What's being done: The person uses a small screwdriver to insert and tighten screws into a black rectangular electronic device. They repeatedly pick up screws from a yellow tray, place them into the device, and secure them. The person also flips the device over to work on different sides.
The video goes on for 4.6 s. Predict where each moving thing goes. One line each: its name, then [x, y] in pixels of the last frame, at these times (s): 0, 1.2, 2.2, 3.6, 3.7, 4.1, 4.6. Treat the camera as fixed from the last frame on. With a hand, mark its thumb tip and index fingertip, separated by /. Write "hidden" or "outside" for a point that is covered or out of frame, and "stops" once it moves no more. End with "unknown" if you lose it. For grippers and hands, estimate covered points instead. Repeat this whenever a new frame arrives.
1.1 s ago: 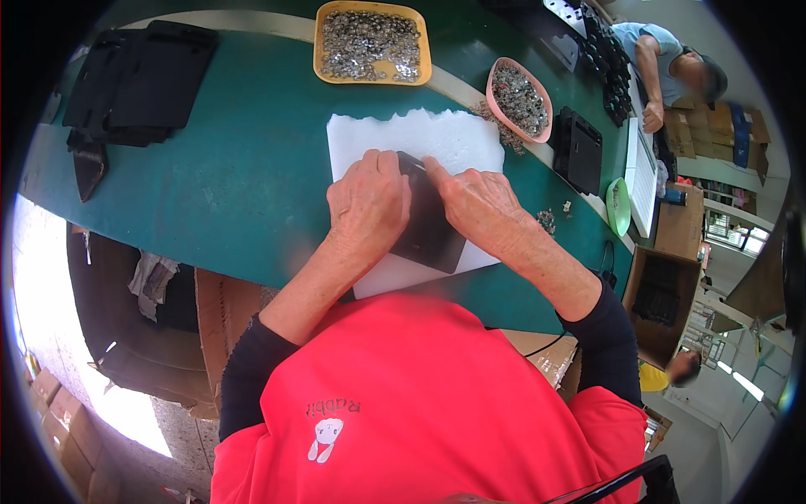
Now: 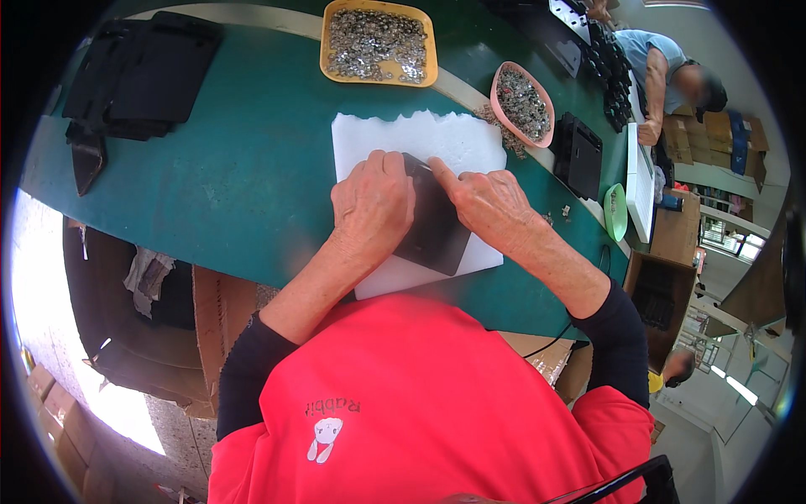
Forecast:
right hand: [467, 195]/[437, 158] [451, 186]/[450, 181] [458, 194]/[433, 166] [451, 190]/[440, 181] [454, 184]/[446, 179] [454, 181]/[450, 177] [468, 180]/[444, 170]

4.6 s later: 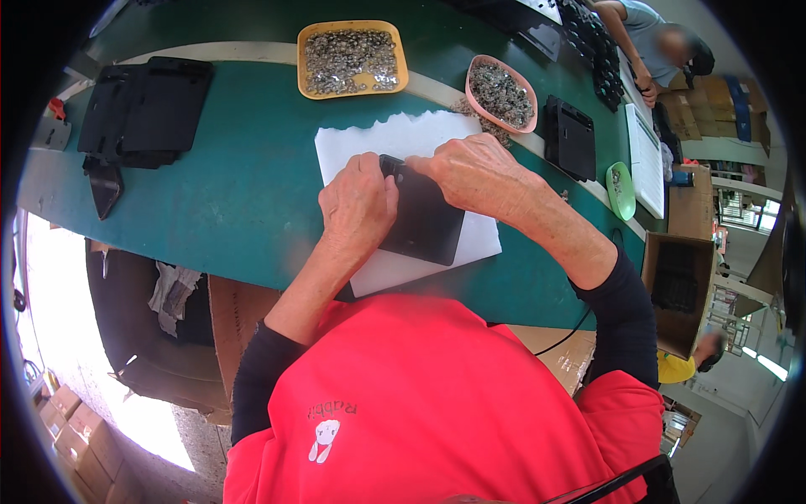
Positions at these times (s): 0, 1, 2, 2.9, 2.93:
small screwdriver: [403, 163] hidden [441, 118] [437, 115] [443, 118]
left hand: [389, 180]/[373, 166] [386, 175]/[370, 166] [359, 86]/[358, 82] [348, 78]/[352, 72] [355, 82]/[360, 77]
right hand: [451, 172]/[428, 166] [428, 174]/[424, 174] [457, 124]/[458, 119] [442, 128]/[437, 124] [437, 130]/[433, 126]

